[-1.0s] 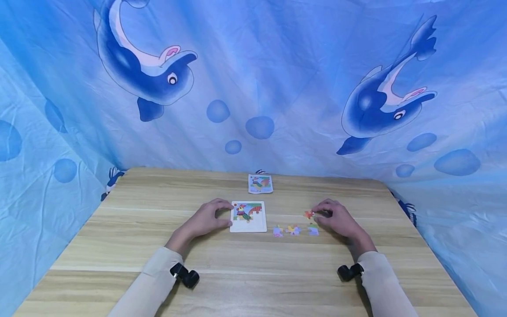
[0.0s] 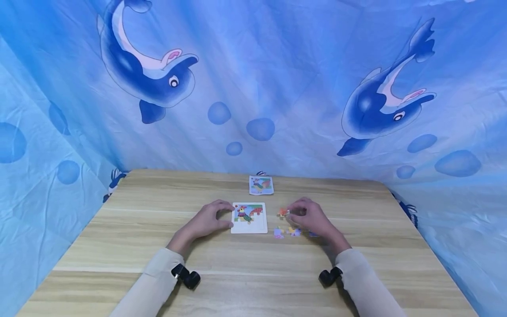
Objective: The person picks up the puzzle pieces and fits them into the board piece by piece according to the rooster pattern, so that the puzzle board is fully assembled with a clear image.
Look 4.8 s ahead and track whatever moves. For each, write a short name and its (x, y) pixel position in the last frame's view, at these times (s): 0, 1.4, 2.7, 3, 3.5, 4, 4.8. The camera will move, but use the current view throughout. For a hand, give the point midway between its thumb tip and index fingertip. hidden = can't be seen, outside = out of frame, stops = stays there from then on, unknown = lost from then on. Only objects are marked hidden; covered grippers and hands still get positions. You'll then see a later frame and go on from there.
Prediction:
orange and green puzzle piece: (283, 213) (257, 214) stops
right hand: (284, 216) (257, 218) (250, 218) (249, 218) (249, 219) (251, 219) (276, 235)

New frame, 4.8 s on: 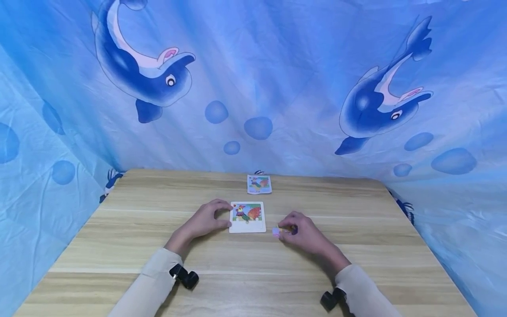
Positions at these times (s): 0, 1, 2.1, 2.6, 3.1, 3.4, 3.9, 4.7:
purple puzzle piece: (276, 232) (276, 231) (239, 225) stops
right hand: (274, 234) (274, 234) (237, 227) (234, 227) (232, 226) (230, 227) (230, 227) (273, 226)

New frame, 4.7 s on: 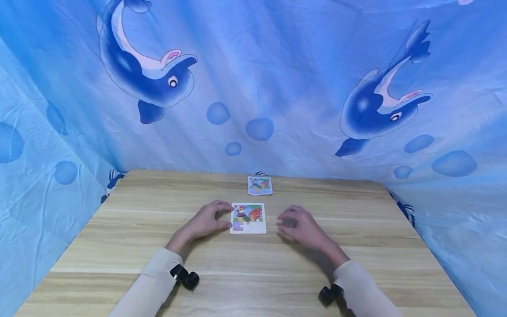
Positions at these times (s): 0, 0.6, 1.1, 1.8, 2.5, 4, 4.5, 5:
yellow and purple puzzle piece: (293, 232) (292, 232) (293, 232) (273, 227) (250, 225) stops
right hand: (273, 227) (291, 234) (291, 235) (271, 230) (245, 228) (239, 229) (256, 227) (298, 228)

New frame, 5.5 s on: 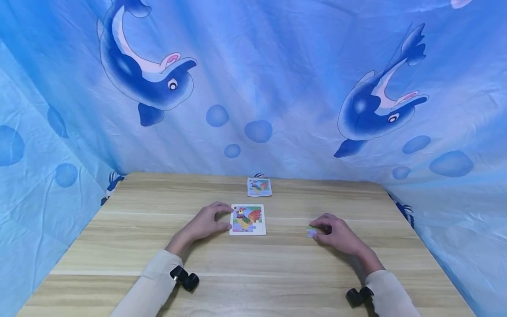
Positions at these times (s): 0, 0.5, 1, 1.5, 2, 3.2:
green and lavender puzzle piece: (312, 232) (312, 232) (305, 229) (279, 226) (259, 227) (256, 228)
right hand: (308, 233) (309, 233) (302, 231) (277, 229) (256, 230) (251, 229)

